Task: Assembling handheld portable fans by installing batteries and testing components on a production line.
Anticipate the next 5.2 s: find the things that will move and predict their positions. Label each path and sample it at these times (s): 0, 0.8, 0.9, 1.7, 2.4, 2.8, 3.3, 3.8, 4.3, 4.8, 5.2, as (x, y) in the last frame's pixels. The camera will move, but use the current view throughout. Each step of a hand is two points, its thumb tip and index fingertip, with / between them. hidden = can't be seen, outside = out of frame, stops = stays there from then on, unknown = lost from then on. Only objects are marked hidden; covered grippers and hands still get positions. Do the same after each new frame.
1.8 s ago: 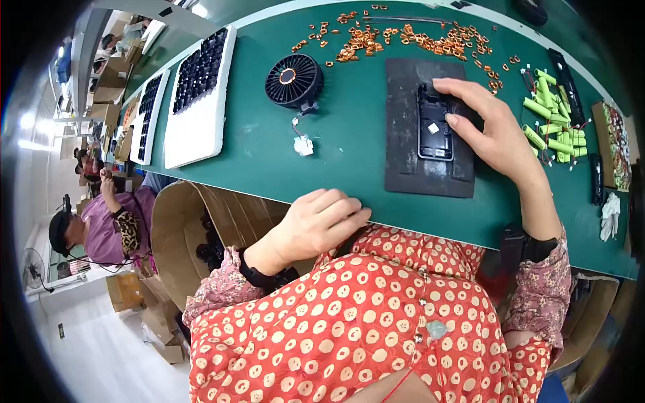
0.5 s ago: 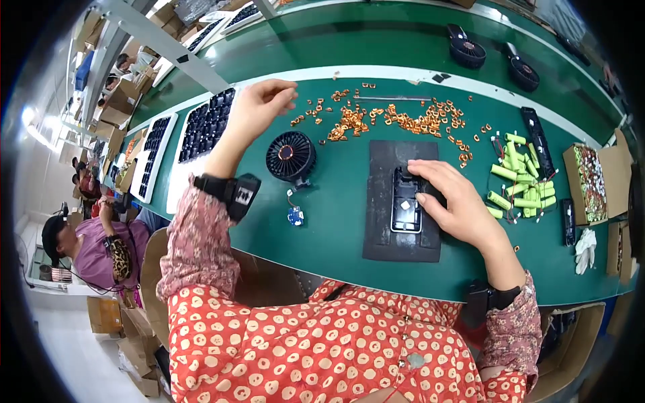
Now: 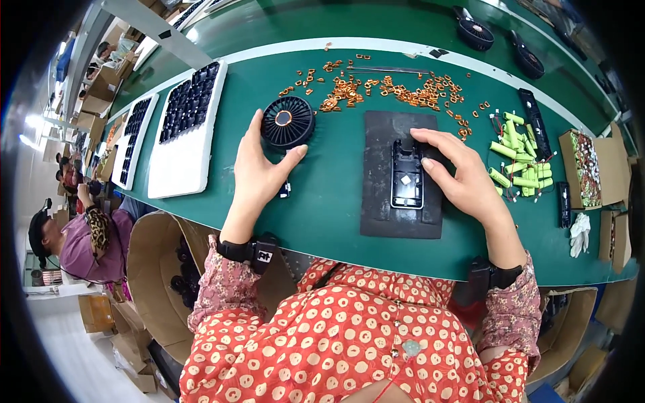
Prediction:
round dark fan head: (287, 123) (431, 88) (434, 93) (416, 118) stops
small blue circuit board: (285, 189) (372, 174) (376, 165) (369, 176) (376, 174) (389, 155) (396, 158) (388, 135) (385, 131) (394, 138) (395, 145)
green battery with wire lead: hidden hidden hidden hidden (490, 185) (490, 185) (490, 185) (499, 169) (507, 202) (474, 239) (460, 241)
left hand: (306, 148)/(263, 112) (392, 143)/(393, 103) (397, 144)/(391, 107) (395, 193)/(397, 125) (393, 194)/(406, 141) (413, 165)/(397, 152) (398, 151)/(396, 144) (397, 145)/(393, 128) (392, 141)/(394, 123) (391, 135)/(392, 120) (393, 139)/(395, 126)
right hand: (437, 162)/(424, 134) (457, 83)/(442, 61) (454, 88)/(447, 64) (429, 116)/(428, 88) (456, 125)/(459, 106) (535, 155)/(537, 151) (503, 218)/(507, 210) (503, 180)/(508, 172) (510, 213)/(507, 197) (486, 219)/(492, 214) (470, 213)/(476, 209)

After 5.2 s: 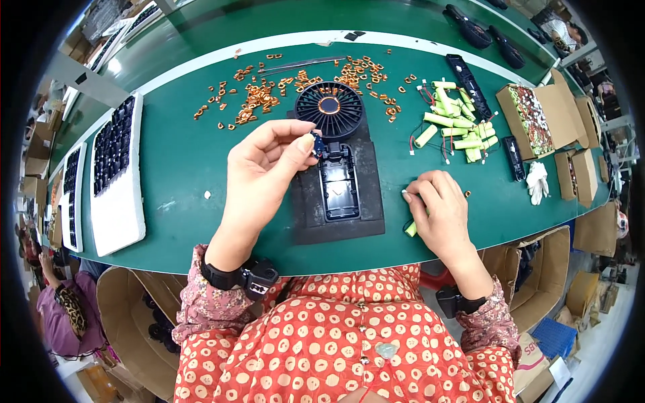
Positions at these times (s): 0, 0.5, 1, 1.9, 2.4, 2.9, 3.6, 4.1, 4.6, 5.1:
small blue circuit board: (317, 146) (338, 150) (343, 152) (340, 155) (347, 148) (341, 150) (337, 153) (340, 151) (337, 155) (335, 155)
green battery with wire lead: (411, 228) (372, 211) (367, 213) (391, 202) (393, 195) (393, 189) hidden hidden hidden hidden
left hand: (314, 140)/(315, 125) (334, 155)/(341, 138) (335, 162)/(348, 138) (341, 165)/(355, 129) (346, 166)/(354, 113) (326, 180)/(331, 153) (327, 177)/(328, 164) (331, 180)/(335, 165) (328, 180)/(328, 169) (328, 181)/(323, 162)
right hand: (416, 193)/(421, 188) (356, 158)/(351, 165) (356, 156)/(350, 164) (364, 157)/(367, 164) (374, 152)/(376, 150) (366, 149)/(367, 154) (364, 151)/(366, 151) (362, 152)/(366, 153) (359, 155)/(367, 157) (359, 157)/(365, 158)

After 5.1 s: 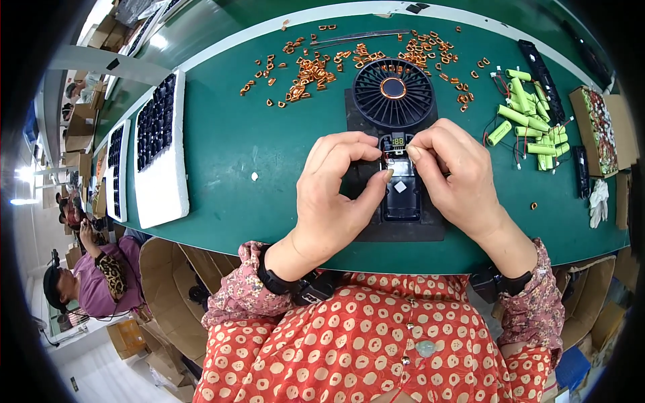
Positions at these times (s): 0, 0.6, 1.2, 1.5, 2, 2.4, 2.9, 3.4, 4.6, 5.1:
small blue circuit board: (395, 144) (398, 147) (404, 146) (402, 148) (402, 146) (408, 149) (405, 150) (399, 149) stops
green battery with wire lead: hidden hidden (456, 196) (451, 194) (452, 203) (447, 213) (410, 215) (402, 196) stops
left hand: (385, 173)/(381, 152) (387, 171)/(397, 151) (388, 175)/(407, 147) (388, 174)/(403, 150) (390, 176)/(405, 154) (398, 181)/(411, 144) (400, 184)/(410, 146) (392, 175)/(394, 170) (388, 189)/(398, 172) (368, 162)/(374, 140)
right hand: (422, 149)/(429, 151) (419, 153)/(425, 153) (450, 207)/(460, 175) (458, 189)/(455, 178) (460, 204)/(459, 180) (459, 213)/(460, 195) (421, 226)/(419, 177) (415, 216)/(415, 163) (413, 215)/(416, 169) (411, 208)/(420, 167)

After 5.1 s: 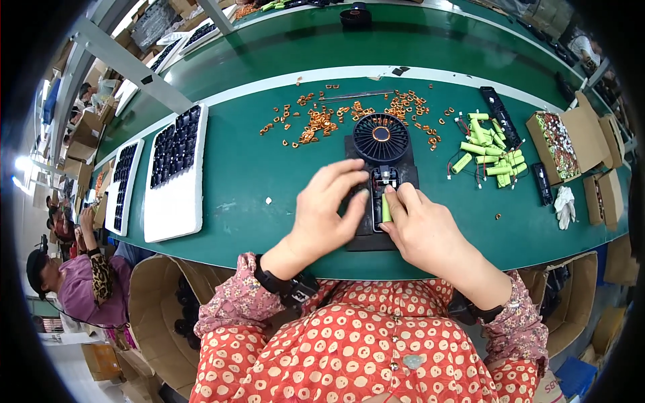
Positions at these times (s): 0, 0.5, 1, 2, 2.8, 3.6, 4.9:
small copper-colored ring: hidden hidden hidden (351, 171) (371, 183) stops
small copper-colored ring: hidden hidden (430, 141) (439, 134) (406, 183) (405, 181) hidden
left hand: (362, 189)/(367, 171) (316, 138)/(315, 137) (316, 147)/(310, 145) (353, 174)/(351, 171) (371, 184)/(365, 183) (370, 183)/(365, 171) (193, 177)/(174, 164)
right hand: (396, 225)/(401, 192) (473, 173)/(474, 168) (442, 139)/(443, 138) (449, 134)/(451, 132) (415, 185)/(416, 181) (412, 178)/(415, 179) (434, 170)/(436, 173)

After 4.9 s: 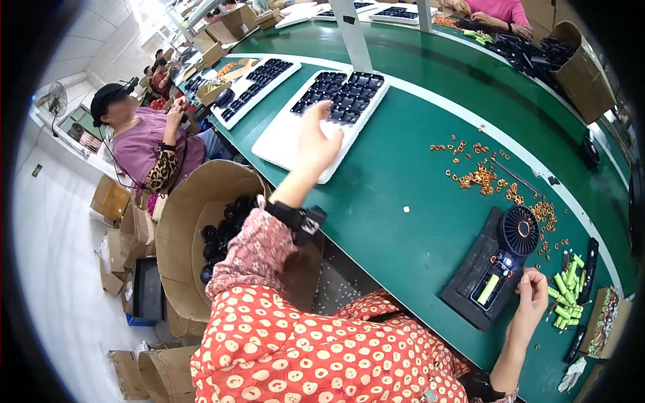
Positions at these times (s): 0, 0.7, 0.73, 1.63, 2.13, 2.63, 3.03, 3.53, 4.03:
round dark fan head: (519, 230) (519, 230) (519, 230) (519, 230) (519, 230) (519, 230) (519, 230) (527, 217) (531, 220)
dark fan handle cover: (312, 111) (307, 120) (309, 120) (505, 301) (509, 277) (514, 274) (508, 278) (507, 273) (513, 276)
left hand: (346, 130)/(336, 105) (302, 131)/(288, 104) (306, 131)/(292, 102) (480, 256)/(502, 291) (496, 281)/(497, 264) (499, 290)/(503, 271) (488, 286)/(503, 270) (492, 275)/(505, 226) (502, 260)/(505, 246)
right hand: (531, 276)/(531, 279) (532, 278)/(531, 279) (532, 279)/(531, 280) (529, 318)/(535, 257) (556, 284)/(553, 267) (540, 284)/(540, 267) (513, 263)/(520, 259) (508, 266)/(520, 253) (499, 281)/(518, 256)

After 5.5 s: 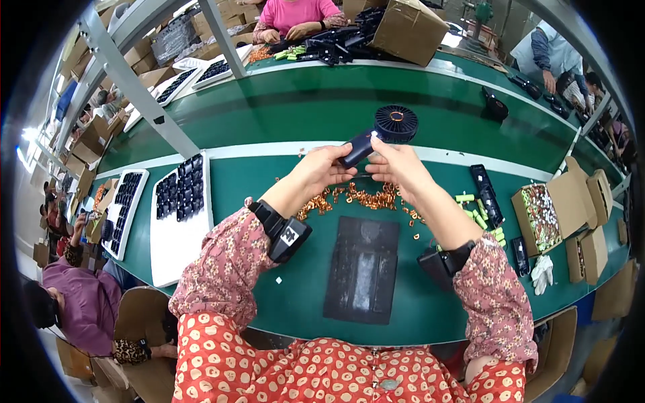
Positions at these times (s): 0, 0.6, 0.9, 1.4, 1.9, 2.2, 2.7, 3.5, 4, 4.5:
round dark fan head: (396, 123) (362, 121) (362, 121) (362, 121) (362, 121) (362, 121) (362, 121) hidden hidden hidden
dark fan handle cover: (358, 148) (353, 100) (353, 100) (353, 100) (353, 100) (353, 100) (353, 100) hidden hidden hidden
left hand: (349, 145)/(351, 154) (321, 76)/(319, 69) (246, 182)/(240, 170) (223, 263)/(208, 250) (249, 254)/(226, 228) (298, 224)/(273, 193) (317, 211)/(303, 182) (79, 154)/(81, 157) (68, 107)/(62, 112) (77, 103)/(74, 110)
right hand: (374, 141)/(373, 153) (422, 209)/(413, 199) (438, 272)/(435, 261) (433, 287)/(431, 277) (423, 239)/(427, 216) (374, 207)/(365, 194) (376, 180)/(375, 177) (148, 8)/(139, 7) (165, 11)/(155, 7) (167, 12)/(158, 9)

